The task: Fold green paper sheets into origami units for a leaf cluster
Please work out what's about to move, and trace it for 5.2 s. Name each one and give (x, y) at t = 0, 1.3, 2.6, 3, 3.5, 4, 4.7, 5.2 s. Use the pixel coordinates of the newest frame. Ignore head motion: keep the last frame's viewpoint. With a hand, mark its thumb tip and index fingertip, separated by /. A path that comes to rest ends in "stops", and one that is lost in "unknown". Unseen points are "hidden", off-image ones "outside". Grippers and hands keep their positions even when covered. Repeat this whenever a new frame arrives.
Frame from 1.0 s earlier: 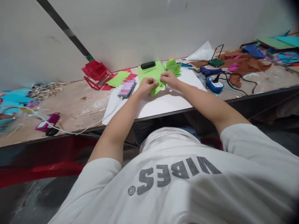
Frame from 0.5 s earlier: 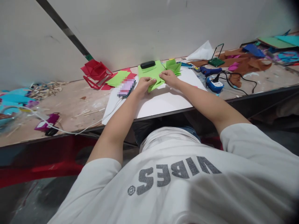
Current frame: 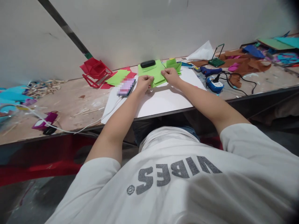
green folded origami unit: (158, 80) (164, 87) (183, 76) stops
left hand: (155, 77)/(151, 81) (159, 89)/(159, 88) (140, 101)/(145, 98) (128, 118)/(129, 118) (130, 117)/(131, 116) (132, 114)/(133, 114) (151, 93)/(150, 93) (153, 83)/(154, 82)
right hand: (157, 70)/(167, 75) (168, 85)/(167, 86) (193, 73)/(190, 69) (187, 87)/(182, 86) (184, 91)/(182, 92) (189, 87)/(188, 86) (164, 87)/(165, 89) (166, 80)/(166, 77)

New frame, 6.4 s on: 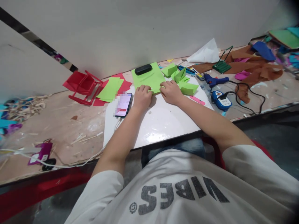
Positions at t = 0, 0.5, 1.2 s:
green paper sheet: (149, 79) (150, 84) (155, 99)
left hand: (151, 95)/(153, 96) (154, 102)/(155, 103) (145, 95)/(145, 98)
right hand: (161, 92)/(160, 90) (160, 94)/(159, 98) (166, 111)/(164, 113)

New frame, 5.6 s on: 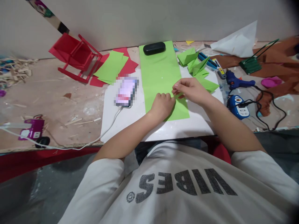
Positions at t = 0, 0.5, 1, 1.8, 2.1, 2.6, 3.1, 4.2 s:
green paper sheet: (164, 89) (165, 90) (168, 102) (174, 108) (175, 108) (173, 107) (171, 108) (164, 117)
left hand: (170, 102)/(171, 103) (167, 103)/(169, 103) (164, 92)/(161, 94) (160, 125)/(161, 119) (158, 123)/(159, 117) (162, 132)/(166, 130) (164, 130)/(168, 125) (168, 115)/(169, 101)
right hand: (170, 84)/(172, 90) (177, 86)/(183, 75) (180, 99)/(181, 95) (187, 93)/(169, 87) (179, 90)/(174, 85) (182, 89)/(176, 90) (190, 97)/(191, 92) (173, 130)/(171, 125)

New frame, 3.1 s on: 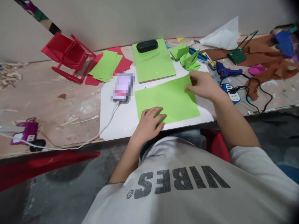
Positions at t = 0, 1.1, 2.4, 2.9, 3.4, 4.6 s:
green paper sheet: (167, 101) (161, 109) stops
left hand: (163, 122)/(165, 117) (165, 108)/(165, 94) (165, 110)/(165, 98) (165, 110)/(165, 97) stops
right hand: (185, 88)/(185, 84) (171, 120)/(169, 116) (178, 113)/(177, 109) unknown

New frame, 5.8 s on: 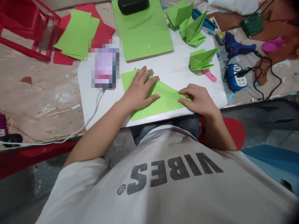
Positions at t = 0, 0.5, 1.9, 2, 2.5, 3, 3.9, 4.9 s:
right hand: (176, 99)/(178, 96) (176, 100)/(177, 96) (175, 100)/(177, 95) (175, 101)/(177, 95) (179, 99)/(171, 93) (171, 98)/(162, 86) (189, 99)/(179, 94) (194, 99)/(190, 96)

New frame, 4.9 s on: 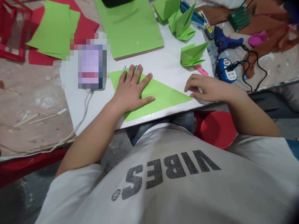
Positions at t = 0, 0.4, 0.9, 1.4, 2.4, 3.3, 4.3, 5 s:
left hand: (157, 99)/(150, 73) (157, 98)/(150, 73) (158, 97)/(157, 82) (159, 102)/(160, 93) (158, 103)/(164, 88) (160, 103)/(163, 90) (159, 102)/(163, 88) (159, 104)/(163, 85)
right hand: (188, 96)/(184, 93) (185, 104)/(184, 97) (188, 99)/(192, 99) (186, 100)/(186, 98) (161, 126)/(155, 107) (187, 97)/(186, 91) (187, 97)/(181, 97) (159, 125)/(155, 109)

